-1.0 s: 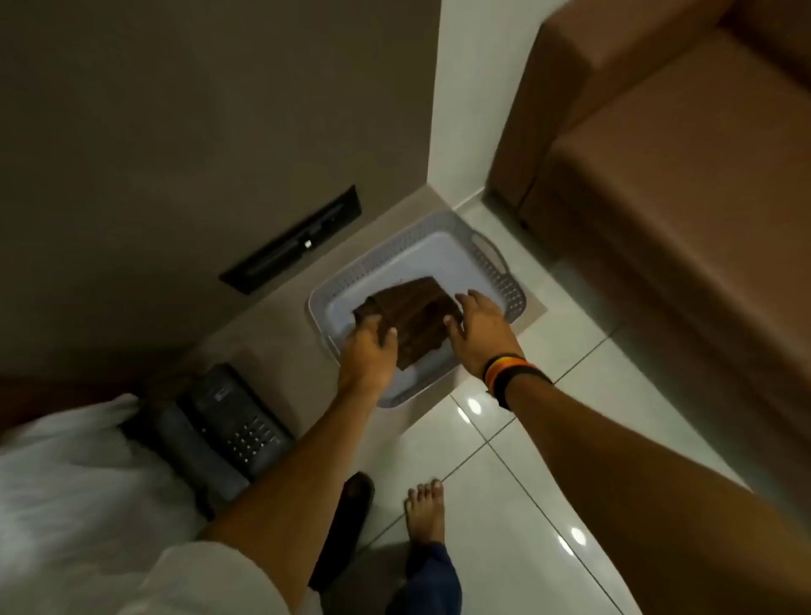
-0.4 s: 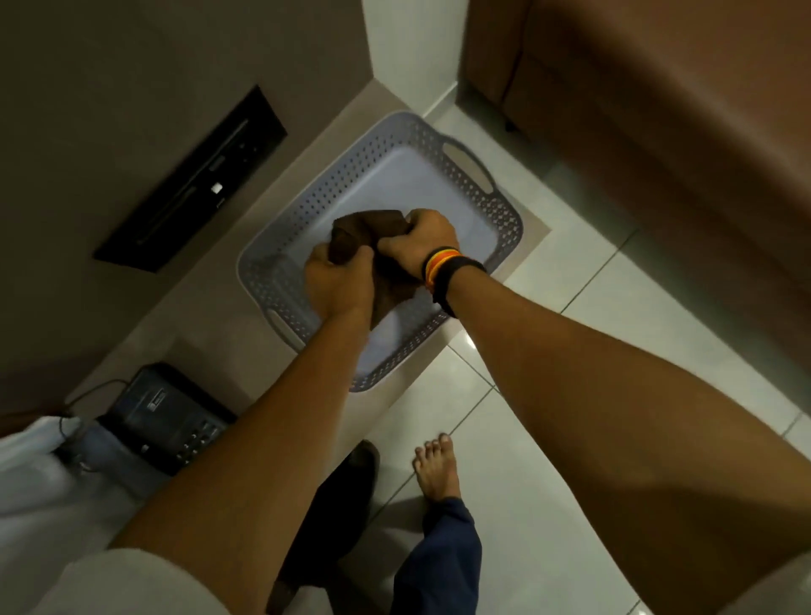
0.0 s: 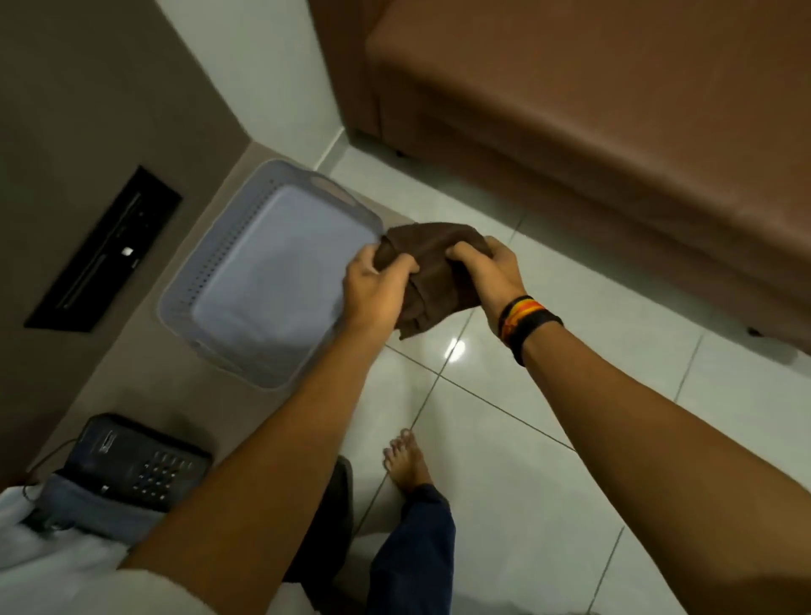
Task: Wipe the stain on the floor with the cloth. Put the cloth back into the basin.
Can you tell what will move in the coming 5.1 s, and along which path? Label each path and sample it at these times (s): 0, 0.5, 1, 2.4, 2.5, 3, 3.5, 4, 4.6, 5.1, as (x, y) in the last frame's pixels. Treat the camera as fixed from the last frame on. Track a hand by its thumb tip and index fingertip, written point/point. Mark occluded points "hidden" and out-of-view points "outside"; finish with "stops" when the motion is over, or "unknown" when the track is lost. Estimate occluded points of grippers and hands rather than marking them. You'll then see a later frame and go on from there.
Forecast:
folded brown cloth: (431, 273) (623, 497) (632, 465) (649, 397) (612, 387) (616, 387) (610, 356) (594, 444) (558, 465) (571, 471)
left hand: (412, 263)/(400, 251) (620, 475)/(592, 459) (589, 425)/(564, 389) (570, 436)/(549, 365) (570, 435)/(547, 364) (570, 435)/(548, 364) (564, 433)/(546, 363) (562, 434)/(547, 364) (566, 465)/(552, 453) (580, 459)/(560, 444)
right hand: (450, 249)/(453, 247) (652, 503)/(653, 486) (651, 472)/(670, 476) (625, 383)/(650, 371) (588, 384)/(604, 364) (598, 374)/(613, 360) (595, 348)/(607, 332) (581, 430)/(601, 423) (570, 464)/(574, 462) (598, 473)/(601, 461)

